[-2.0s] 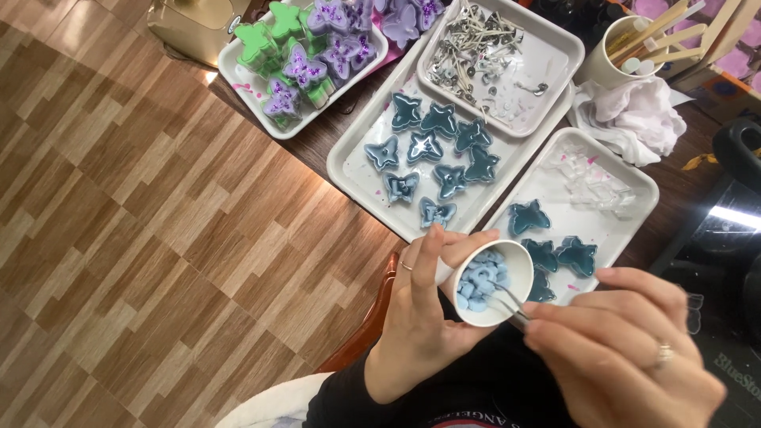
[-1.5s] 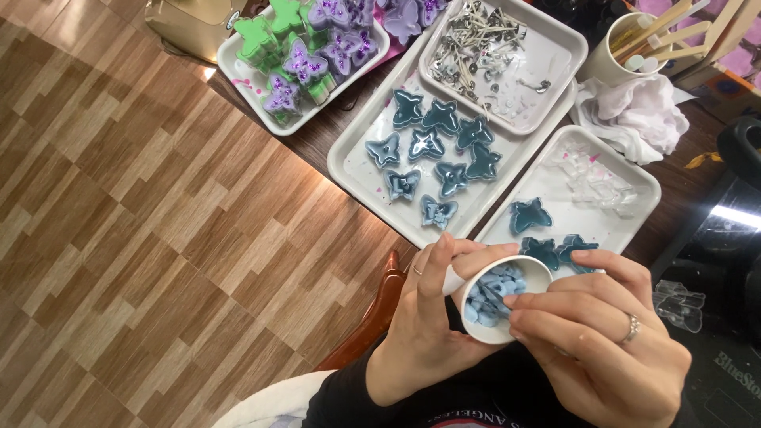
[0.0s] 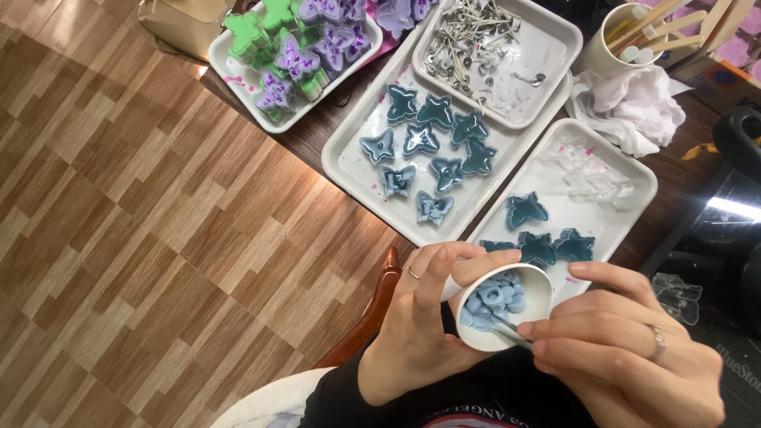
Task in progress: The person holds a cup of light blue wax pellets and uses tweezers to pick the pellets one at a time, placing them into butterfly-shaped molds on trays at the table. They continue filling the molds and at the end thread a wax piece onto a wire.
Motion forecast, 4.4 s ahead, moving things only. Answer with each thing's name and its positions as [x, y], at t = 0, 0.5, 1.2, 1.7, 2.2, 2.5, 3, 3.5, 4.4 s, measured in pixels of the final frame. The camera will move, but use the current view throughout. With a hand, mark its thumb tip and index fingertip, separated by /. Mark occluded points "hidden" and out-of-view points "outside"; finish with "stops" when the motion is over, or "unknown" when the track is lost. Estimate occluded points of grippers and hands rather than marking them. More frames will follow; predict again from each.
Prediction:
white paper cup of light blue wax pellets: [502, 307] [507, 310] [503, 300] [491, 287] [486, 285] [489, 287] [488, 287] [493, 292] [494, 292]
metal tweezers: [517, 336] [536, 325] [499, 323] [477, 310] [484, 320] [483, 305] [523, 309] [536, 322] [552, 299]
left hand: [530, 324]/[444, 244] [534, 330]/[453, 250] [529, 323]/[446, 234] [506, 303]/[431, 223] [509, 307]/[424, 217] [514, 311]/[428, 223] [515, 304]/[426, 223] [525, 309]/[433, 240] [524, 309]/[436, 236]
right hand: [529, 354]/[538, 343] [537, 346]/[554, 332] [496, 338]/[513, 332] [479, 331]/[489, 325] [485, 330]/[497, 328] [488, 322]/[494, 319] [522, 316]/[545, 315] [536, 326]/[558, 320] [578, 285]/[585, 276]

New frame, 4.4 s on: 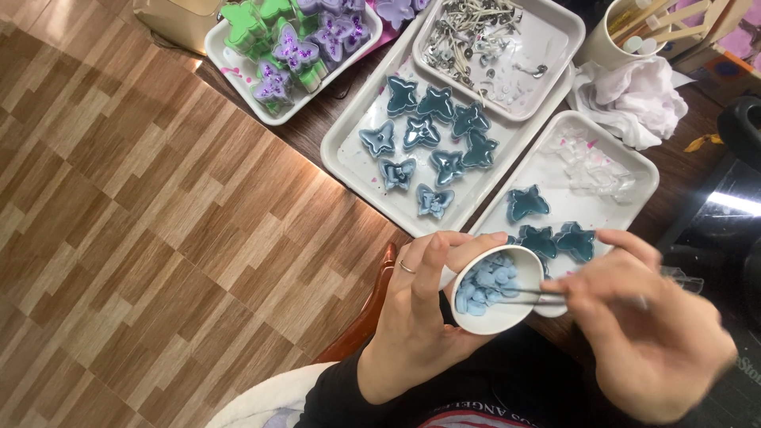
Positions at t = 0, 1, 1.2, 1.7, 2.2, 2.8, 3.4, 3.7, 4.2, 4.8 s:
white paper cup of light blue wax pellets: [495, 290] [478, 268] [478, 267] [477, 269] [479, 273] [478, 273] [471, 260] [473, 261] [483, 272] [481, 274]
metal tweezers: [553, 296] [533, 285] [534, 285] [533, 280] [529, 287] [541, 289] [527, 283] [527, 284] [544, 281] [551, 276]
left hand: [525, 307]/[436, 233] [496, 263]/[415, 245] [500, 269]/[416, 243] [499, 269]/[410, 238] [501, 269]/[406, 236] [508, 276]/[405, 238] [497, 262]/[426, 238] [498, 256]/[435, 242] [507, 273]/[425, 241] [501, 276]/[423, 242]
right hand: [579, 282]/[586, 274] [541, 269]/[556, 278] [539, 271]/[554, 280] [536, 273]/[551, 276] [530, 281]/[548, 289] [547, 283]/[564, 290] [532, 267]/[544, 275] [518, 265]/[535, 268] [551, 271]/[567, 277] [558, 258]/[574, 263]

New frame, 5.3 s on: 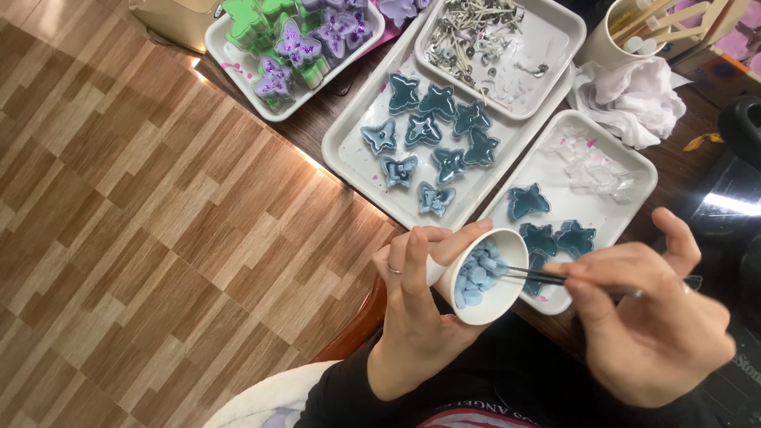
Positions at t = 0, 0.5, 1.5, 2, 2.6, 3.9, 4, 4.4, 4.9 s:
white paper cup of light blue wax pellets: [486, 276] [507, 303] [519, 324] [517, 327] [462, 278] stops
metal tweezers: [559, 279] [553, 274] [542, 347] [546, 352] [515, 281] [502, 257] [507, 261] [487, 316] [533, 322]
left hand: [516, 279]/[416, 230] [528, 329]/[452, 216] [536, 361]/[466, 230] [538, 365]/[464, 231] [488, 306]/[397, 195] [495, 286]/[416, 228] [497, 288]/[413, 229] [498, 291]/[385, 224] [499, 286]/[391, 250]
right hand: [569, 271]/[587, 274] [569, 265]/[561, 253] [549, 364]/[568, 366] [563, 360]/[579, 364] [537, 287]/[547, 288] [513, 261]/[520, 270] [520, 262]/[525, 273] [518, 365]/[513, 382] [542, 328]/[552, 336]

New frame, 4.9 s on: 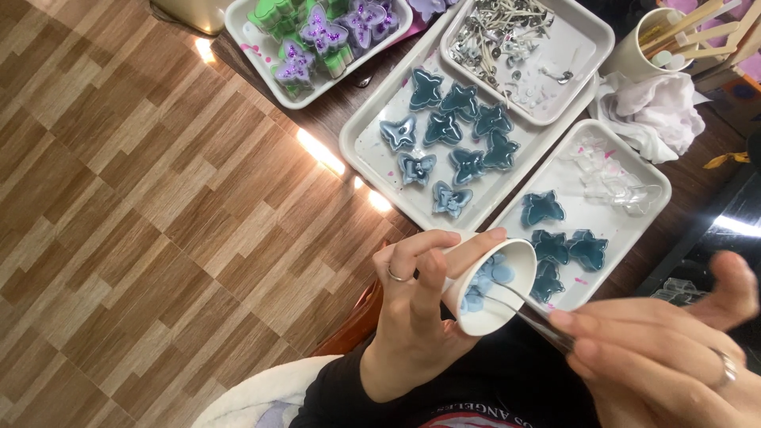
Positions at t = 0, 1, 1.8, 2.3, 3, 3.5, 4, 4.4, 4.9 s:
white paper cup of light blue wax pellets: [491, 287] [499, 296] [499, 293] [505, 302] [510, 307] [513, 311] [514, 316] [506, 304] [506, 306]
metal tweezers: [554, 331] [576, 303] [542, 289] [559, 299] [556, 333] [567, 326] [553, 302] [553, 330] [575, 379]
left hand: [519, 293]/[430, 250] [524, 306]/[437, 245] [513, 301]/[472, 265] [531, 316]/[455, 259] [537, 325]/[449, 240] [536, 328]/[450, 245] [538, 332]/[454, 254] [538, 327]/[435, 236] [542, 325]/[434, 241]
right hand: [562, 337]/[574, 345] [602, 302]/[624, 303] [548, 305]/[564, 307] [587, 304]/[589, 311] [563, 346]/[580, 344] [578, 328]/[599, 340] [581, 347]/[573, 332] [577, 344]/[586, 346] [619, 383]/[629, 399]

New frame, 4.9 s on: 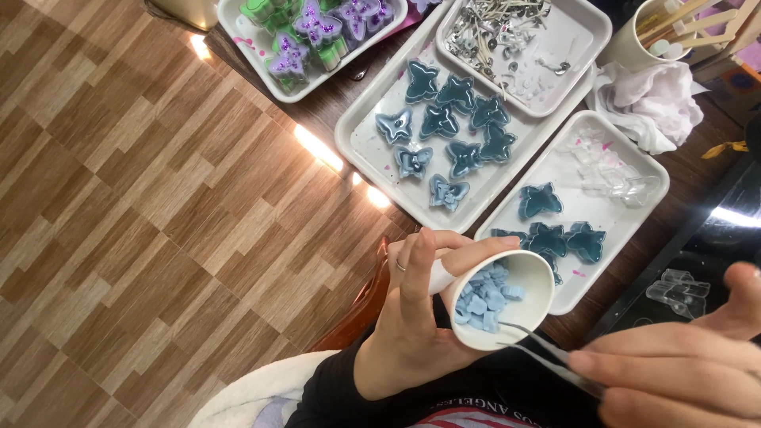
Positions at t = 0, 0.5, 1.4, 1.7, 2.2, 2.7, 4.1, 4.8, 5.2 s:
white paper cup of light blue wax pellets: [499, 300] [511, 351] [483, 303] [435, 231] [356, 182] [340, 173] [347, 171] [534, 315] outside
metal tweezers: [571, 371] [551, 376] [572, 316] [560, 201] [436, 88] [410, 79] [422, 69] [635, 317] outside
light blue wax pellet: hidden hidden hidden [463, 225] [393, 115] [377, 102] [376, 95] hidden hidden
left hand: [537, 318]/[423, 235] [518, 403]/[467, 231] [510, 346]/[424, 196] [477, 253]/[346, 170] [392, 196]/[272, 155] [378, 187]/[254, 151] [386, 188]/[262, 142] [571, 344]/[460, 248] outside
right hand: [616, 374]/[625, 390] [594, 389]/[611, 407] [616, 324]/[620, 315] [587, 186]/[593, 190] [444, 73]/[445, 72] [409, 72]/[412, 76] [427, 61]/[427, 64] [659, 303]/[670, 311] outside

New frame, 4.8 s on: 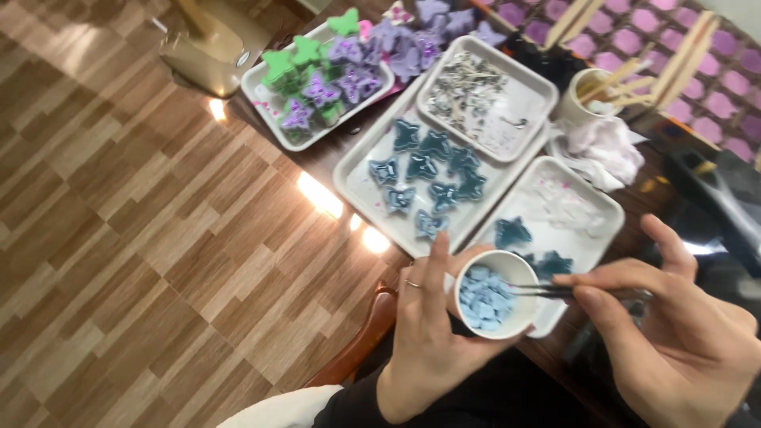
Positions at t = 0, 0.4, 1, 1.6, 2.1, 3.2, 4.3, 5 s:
white paper cup of light blue wax pellets: [496, 294] outside outside outside outside outside outside outside
metal tweezers: [571, 291] outside outside outside outside outside outside outside
left hand: [530, 326]/[435, 236] outside/[707, 388] outside outside outside outside outside outside
right hand: [585, 278]/[593, 283] outside outside outside outside outside outside outside

